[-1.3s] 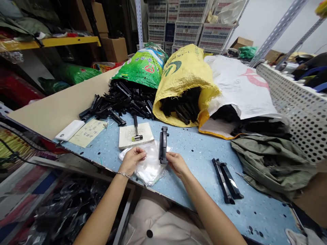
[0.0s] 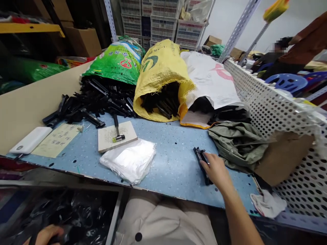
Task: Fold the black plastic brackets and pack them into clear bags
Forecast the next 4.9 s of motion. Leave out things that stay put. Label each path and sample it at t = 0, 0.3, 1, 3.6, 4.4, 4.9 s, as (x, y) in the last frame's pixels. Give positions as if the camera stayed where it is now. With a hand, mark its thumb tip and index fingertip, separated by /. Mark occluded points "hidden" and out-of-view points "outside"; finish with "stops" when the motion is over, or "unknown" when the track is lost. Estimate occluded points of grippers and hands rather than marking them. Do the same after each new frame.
black plastic bracket: (203, 165) (203, 166) (160, 155) hidden hidden hidden
right hand: (202, 161)/(201, 155) (206, 171)/(206, 172) (163, 164)/(161, 165) (177, 123)/(178, 119) (168, 92)/(170, 88) (169, 99)/(170, 96)

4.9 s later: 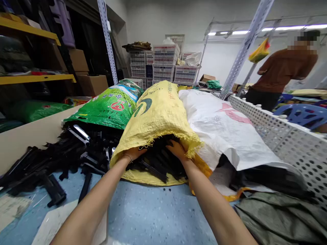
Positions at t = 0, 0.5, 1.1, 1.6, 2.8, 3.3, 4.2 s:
left hand: (146, 149)/(145, 145) (145, 178)/(146, 165) outside unknown
right hand: (167, 146)/(168, 140) (170, 182)/(172, 166) outside unknown

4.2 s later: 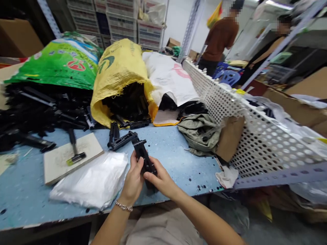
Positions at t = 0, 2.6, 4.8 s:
left hand: (142, 158)/(141, 149) (184, 156)/(188, 150) (138, 144)/(140, 135)
right hand: (146, 174)/(146, 157) (289, 108)/(287, 106) unknown

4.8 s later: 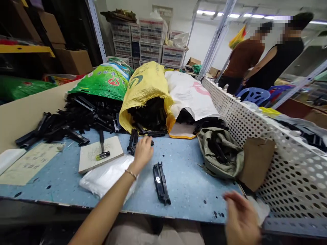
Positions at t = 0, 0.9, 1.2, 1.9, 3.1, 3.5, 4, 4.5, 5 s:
black plastic bracket: (145, 144) (156, 174) (157, 180) (145, 173) (159, 176) stops
black plastic bracket: (133, 142) (133, 142) (133, 142) (133, 142) (140, 177) (138, 171) (154, 185) (154, 173) (154, 173)
black plastic bracket: (156, 134) (156, 134) (156, 134) (156, 134) (156, 134) (156, 134) (154, 133) (145, 150) (145, 174)
left hand: (154, 152)/(156, 144) (161, 182)/(155, 163) (161, 184)/(162, 171) (149, 165)/(151, 171) (147, 168)/(141, 155) unknown

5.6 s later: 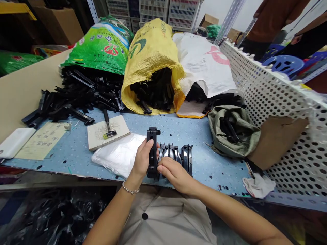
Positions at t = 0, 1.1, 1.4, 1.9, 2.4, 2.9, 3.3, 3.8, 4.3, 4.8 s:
black plastic bracket: (152, 153) (155, 166) (147, 150) (147, 154) (148, 158) (161, 158) (157, 157) stops
black plastic bracket: (145, 107) (145, 107) (145, 107) (145, 107) (145, 107) (145, 107) (143, 108) (148, 154) (144, 160) (139, 197)
right hand: (159, 167)/(161, 174) (159, 179)/(163, 178) (157, 166)/(161, 179) (156, 172)/(159, 177) (181, 155)/(187, 149) (167, 132)/(169, 128) (148, 110)/(147, 116) (157, 139)/(154, 132) (151, 169)/(153, 161) (157, 188)/(149, 177)

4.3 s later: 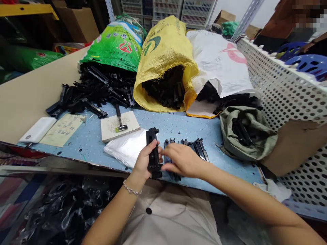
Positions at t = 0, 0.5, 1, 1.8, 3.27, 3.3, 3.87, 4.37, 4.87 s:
black plastic bracket: (170, 151) (170, 151) (170, 151) (170, 151) (167, 160) (167, 160) (168, 139) (143, 143) (148, 165)
black plastic bracket: (154, 153) (149, 187) (169, 148) (142, 135) hidden hidden hidden hidden hidden
clear plastic bag: hidden hidden (135, 145) (136, 152) hidden hidden hidden hidden hidden
left hand: (158, 140)/(160, 145) (157, 163)/(166, 187) (147, 156)/(146, 156) (135, 148)/(134, 150) unknown
right hand: (162, 162)/(163, 155) (166, 181)/(159, 170) (173, 163)/(171, 157) (147, 147)/(146, 149) (170, 150)/(158, 147) (170, 149)/(158, 147) (179, 141)/(175, 137) (150, 149)/(148, 152) (155, 171)/(152, 176)

